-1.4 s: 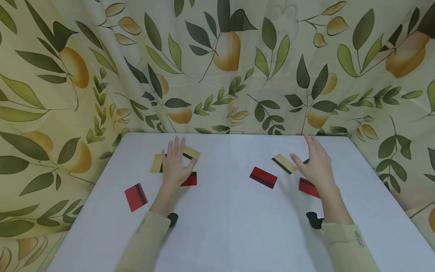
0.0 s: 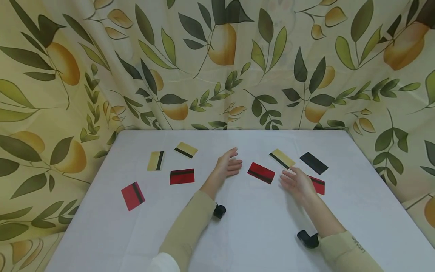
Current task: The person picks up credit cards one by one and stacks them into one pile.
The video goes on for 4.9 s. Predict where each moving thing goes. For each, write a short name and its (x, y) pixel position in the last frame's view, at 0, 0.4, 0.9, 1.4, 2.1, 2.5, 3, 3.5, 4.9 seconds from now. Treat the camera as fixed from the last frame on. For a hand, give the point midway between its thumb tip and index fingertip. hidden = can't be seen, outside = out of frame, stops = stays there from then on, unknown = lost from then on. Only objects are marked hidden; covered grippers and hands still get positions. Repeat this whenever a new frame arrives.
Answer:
red credit card: (261, 173) (261, 173) (262, 173) (262, 174) (263, 173) (263, 174) (262, 174) (258, 169) (230, 173)
left hand: (245, 151) (250, 154) (253, 155) (253, 157) (253, 157) (254, 159) (258, 165) (254, 166) (226, 173)
right hand: (299, 167) (296, 174) (294, 175) (292, 173) (293, 171) (295, 170) (288, 170) (282, 168) (249, 175)

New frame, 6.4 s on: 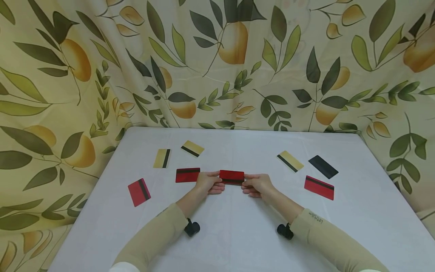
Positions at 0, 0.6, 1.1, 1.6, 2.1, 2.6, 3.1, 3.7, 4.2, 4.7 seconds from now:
left hand: (229, 175) (229, 175) (228, 175) (232, 172) (261, 170) (292, 171) (307, 171) (310, 171) (310, 170) (310, 174)
right hand: (251, 179) (250, 180) (251, 179) (272, 175) (310, 172) (346, 177) (352, 182) (352, 185) stops

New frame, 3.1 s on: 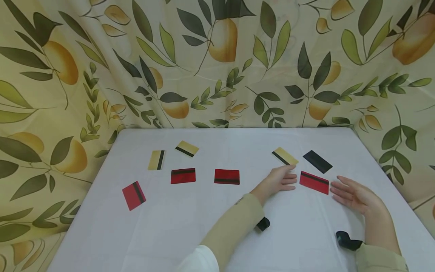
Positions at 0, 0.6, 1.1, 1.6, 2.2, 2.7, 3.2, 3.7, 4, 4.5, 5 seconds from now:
red credit card: (314, 183) (314, 182) (314, 183) (314, 184) (313, 183) (311, 179) (299, 170) (277, 169) (265, 170) (245, 173) (231, 174)
left hand: (302, 167) (304, 167) (304, 166) (304, 170) (307, 175) (307, 175) (294, 170) (272, 169) (260, 169) (241, 173) (228, 175)
right hand: (346, 177) (345, 179) (345, 180) (344, 181) (339, 183) (334, 180) (320, 172) (298, 171) (287, 172) (267, 174) (252, 174)

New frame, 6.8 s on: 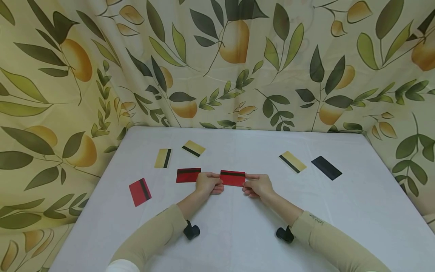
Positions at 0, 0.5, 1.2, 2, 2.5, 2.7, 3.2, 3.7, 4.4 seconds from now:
left hand: (230, 178) (229, 177) (211, 168) (177, 169) (179, 170) stops
right hand: (251, 179) (252, 178) (247, 174) (220, 171) (215, 169) stops

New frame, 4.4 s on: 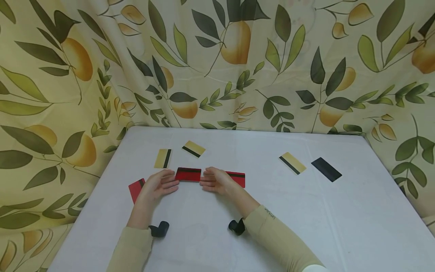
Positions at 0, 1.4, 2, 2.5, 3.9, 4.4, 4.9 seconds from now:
red credit card: (188, 175) (201, 170) (218, 171) (228, 175) (233, 178) stops
left hand: (180, 171) (197, 172) (213, 173) (225, 176) (229, 178) stops
right hand: (213, 171) (220, 169) (236, 173) (247, 177) (252, 179) stops

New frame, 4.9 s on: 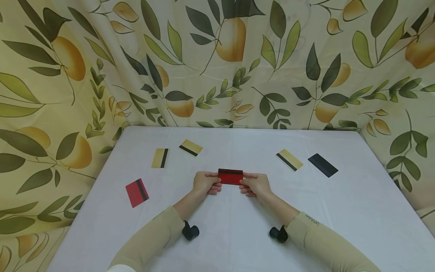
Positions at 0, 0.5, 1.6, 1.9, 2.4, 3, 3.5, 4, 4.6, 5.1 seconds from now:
left hand: (228, 177) (227, 177) (200, 166) (175, 167) (133, 178) (115, 190) (121, 191) (126, 190) (129, 189) (133, 189)
right hand: (249, 177) (249, 177) (237, 174) (223, 173) (197, 172) (174, 175) (166, 177) (160, 180) (161, 180) (166, 176)

